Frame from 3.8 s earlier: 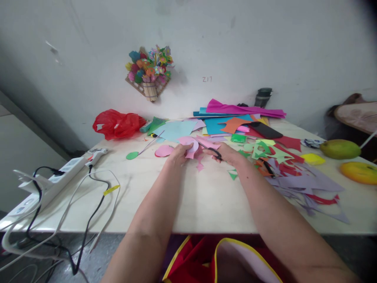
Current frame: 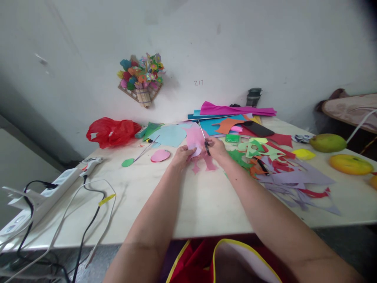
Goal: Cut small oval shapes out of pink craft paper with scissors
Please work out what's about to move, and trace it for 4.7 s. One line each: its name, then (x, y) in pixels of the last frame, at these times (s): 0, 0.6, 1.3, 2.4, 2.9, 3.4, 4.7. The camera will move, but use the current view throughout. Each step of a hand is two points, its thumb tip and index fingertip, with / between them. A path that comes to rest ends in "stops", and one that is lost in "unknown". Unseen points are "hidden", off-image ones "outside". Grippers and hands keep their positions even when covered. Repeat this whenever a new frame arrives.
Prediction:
black-handled scissors: hidden (213, 151) (214, 153) (214, 155) (212, 154) (206, 152) (204, 151)
pale lilac-pink paper oval: (196, 150) (190, 148) (189, 149) (187, 149) (190, 148) (192, 147) (193, 148)
left hand: (198, 148)/(197, 148) (192, 148)/(190, 146) (191, 148)/(189, 145) (189, 147)/(188, 146) (190, 147)/(189, 146) (192, 147)/(190, 145) (193, 147)/(192, 145)

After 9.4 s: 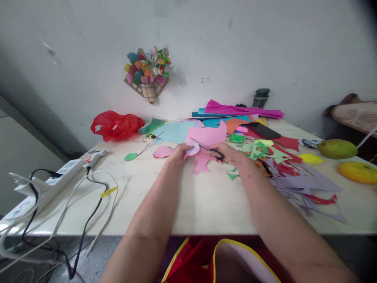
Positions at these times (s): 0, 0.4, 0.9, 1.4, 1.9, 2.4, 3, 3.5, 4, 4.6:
pink craft paper sheet: (204, 143) (204, 143) (204, 146) (204, 151) (204, 156) (205, 158) (206, 158) (206, 159) (206, 160) (208, 165)

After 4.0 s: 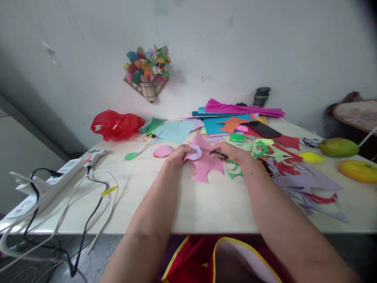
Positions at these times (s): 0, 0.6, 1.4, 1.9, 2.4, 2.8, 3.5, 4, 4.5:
black-handled scissors: (211, 153) (211, 145) (208, 145) (212, 137) (214, 136) (215, 138) (213, 137) (212, 144) (209, 147)
pale lilac-pink paper oval: (195, 153) (195, 151) (199, 154) (201, 143) (201, 141) (196, 140) (201, 143) (195, 141) (194, 140)
left hand: (196, 152)/(195, 151) (196, 151)/(195, 151) (203, 154)/(202, 153) (199, 142)/(201, 144) (205, 141)/(204, 143) (199, 140)/(200, 141) (207, 143)/(206, 145) (199, 141)/(199, 142) (198, 140)/(197, 141)
right hand: (208, 157)/(207, 157) (208, 150)/(208, 150) (204, 152)/(203, 143) (204, 141)/(208, 135) (206, 139)/(210, 135) (207, 142)/(211, 138) (206, 141)/(210, 136) (204, 144)/(209, 146) (202, 146)/(207, 151)

